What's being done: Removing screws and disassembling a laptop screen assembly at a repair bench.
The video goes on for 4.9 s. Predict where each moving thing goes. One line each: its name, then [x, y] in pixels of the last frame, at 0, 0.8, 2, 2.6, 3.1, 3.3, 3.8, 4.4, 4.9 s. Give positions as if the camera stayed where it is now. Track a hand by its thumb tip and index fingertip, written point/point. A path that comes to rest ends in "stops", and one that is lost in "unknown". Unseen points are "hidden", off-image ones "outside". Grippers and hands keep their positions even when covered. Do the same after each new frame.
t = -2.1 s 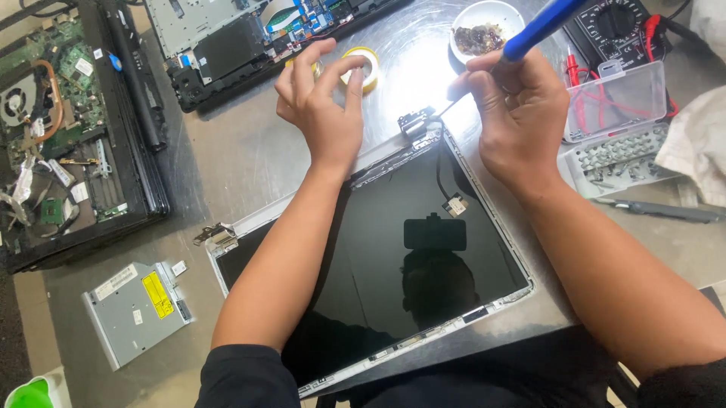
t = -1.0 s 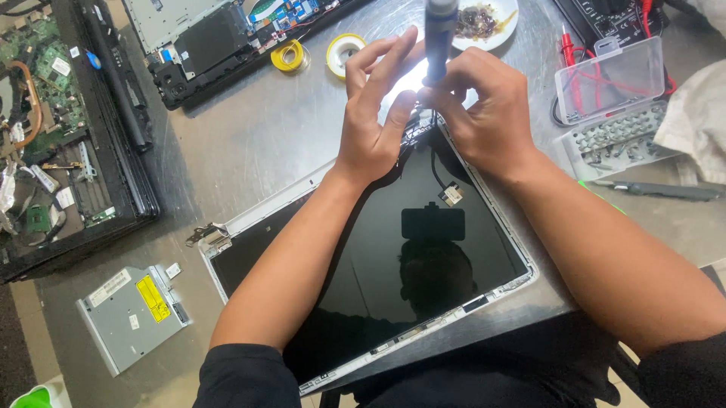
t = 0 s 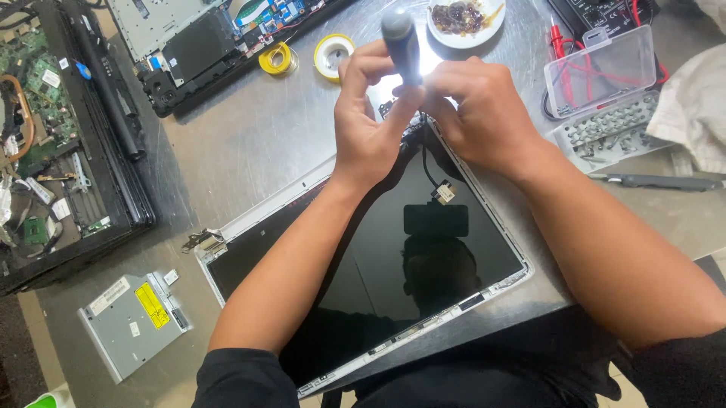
blue and grey screwdriver: [408, 65] [386, 81] [395, 75] [437, 37] [497, 14] [498, 13] [500, 11] [488, 30] [384, 47]
left hand: [416, 88]/[407, 72] [411, 93]/[396, 82] [412, 93]/[395, 74] [382, 96]/[395, 84] [407, 86]/[401, 86] [334, 52]/[334, 39] [295, 69]/[287, 31] [350, 75]/[302, 36] [352, 77]/[303, 39]
right hand: [427, 94]/[427, 107] [410, 100]/[411, 95] [402, 101]/[412, 96] [427, 65]/[416, 52] [452, 41]/[458, 33] [459, 41]/[461, 33] [461, 41]/[465, 31] [436, 54]/[440, 44] [352, 56]/[350, 56]

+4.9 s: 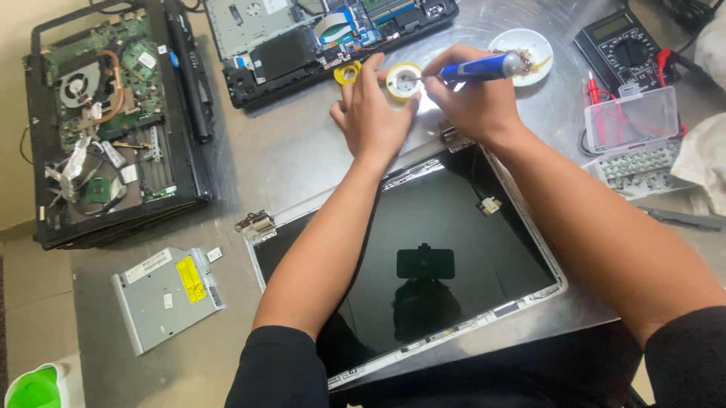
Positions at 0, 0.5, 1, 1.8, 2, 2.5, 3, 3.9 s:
blue and grey screwdriver: [458, 73] [449, 81] [468, 73] [534, 87] [615, 142] [704, 283] outside [629, 282]
left hand: [417, 97]/[382, 60] [416, 96]/[383, 59] [416, 92]/[397, 65] [392, 82]/[396, 65] [399, 83]/[397, 66] unknown
right hand: [428, 76]/[428, 76] [423, 82]/[419, 80] [439, 76]/[437, 76] [488, 82]/[490, 83] [558, 125]/[562, 122] [659, 283]/[669, 274] [616, 278]/[629, 276] [588, 276]/[583, 282]

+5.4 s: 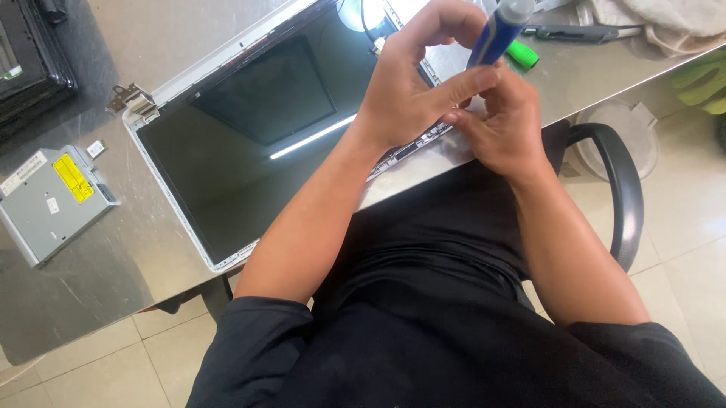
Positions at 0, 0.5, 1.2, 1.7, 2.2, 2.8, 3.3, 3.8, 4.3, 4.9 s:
blue and grey screwdriver: [485, 54] [507, 54] [495, 59] [489, 61] [505, 69] [603, 31] [611, 35] [593, 42] [531, 54] [476, 77]
left hand: [496, 72]/[486, 36] [482, 54]/[495, 9] [483, 66]/[505, 56] [488, 78]/[500, 36] [495, 76]/[489, 45] [469, 96]/[465, 86] outside outside outside [473, 67]/[509, 35]
right hand: [438, 107]/[457, 88] [472, 95]/[480, 102] [457, 103]/[453, 107] [458, 101]/[457, 104] [454, 104]/[461, 105] [515, 59]/[515, 63] [526, 58]/[523, 64] [511, 67]/[509, 69] [468, 88]/[474, 94] [446, 108]/[454, 113]

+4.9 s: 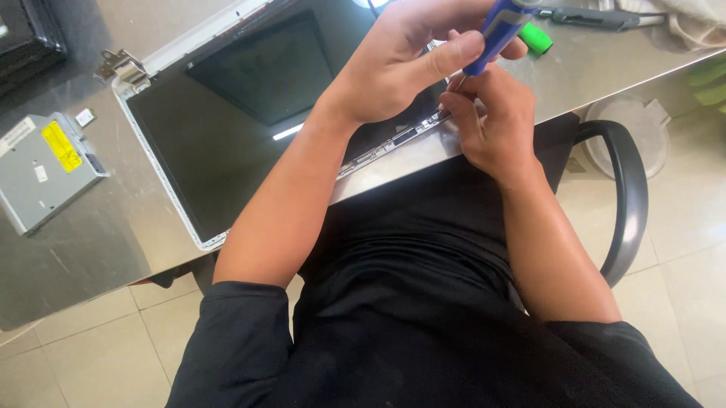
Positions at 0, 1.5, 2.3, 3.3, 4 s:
blue and grey screwdriver: [482, 57] [481, 60] [486, 64] [505, 47] [500, 40]
left hand: [477, 43]/[520, 9] [488, 77]/[481, 55] [474, 51]/[511, 24] [470, 30]/[486, 5] [421, 97]/[435, 95]
right hand: [450, 91]/[457, 96] [441, 104]/[451, 87] [449, 95]/[451, 99] [451, 87]/[454, 87] [450, 84]/[455, 92]

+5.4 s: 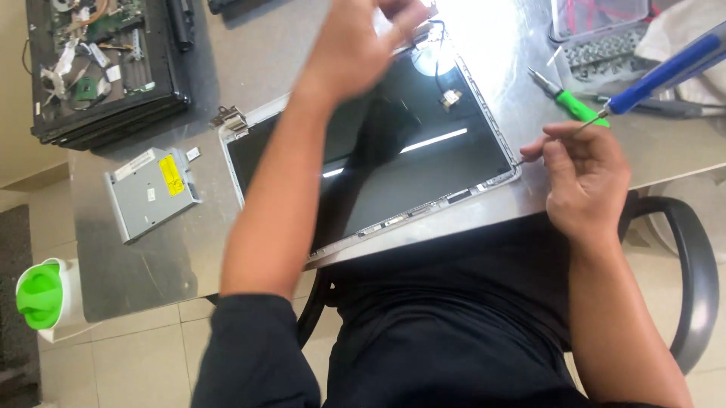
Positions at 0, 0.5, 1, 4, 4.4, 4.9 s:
blue and grey screwdriver: [624, 102] [614, 102] [600, 83] hidden hidden hidden
laptop screen assembly: [369, 147] [369, 147] [369, 147] [321, 155] stops
left hand: [425, 11]/[417, 17] outside outside [211, 119]/[215, 116] [211, 125]/[212, 125] [210, 126]/[205, 124]
right hand: [552, 140]/[549, 133] [546, 142]/[553, 134] [550, 137]/[560, 134] [377, 112]/[371, 81] [233, 113]/[213, 92] [239, 116]/[225, 100]

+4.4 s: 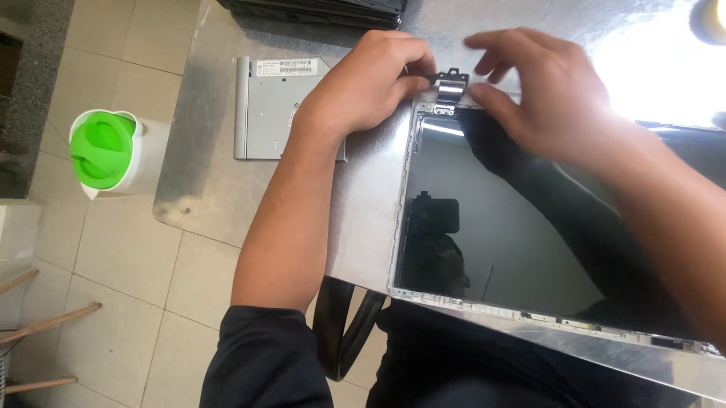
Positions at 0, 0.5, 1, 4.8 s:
laptop screen assembly: [573, 224] [572, 224] [573, 214] [586, 251]
left hand: [426, 84]/[427, 83] [426, 84]/[425, 80] [424, 78]/[433, 69] [405, 301]/[412, 305]
right hand: [474, 90]/[468, 47] [471, 93]/[468, 63] outside outside

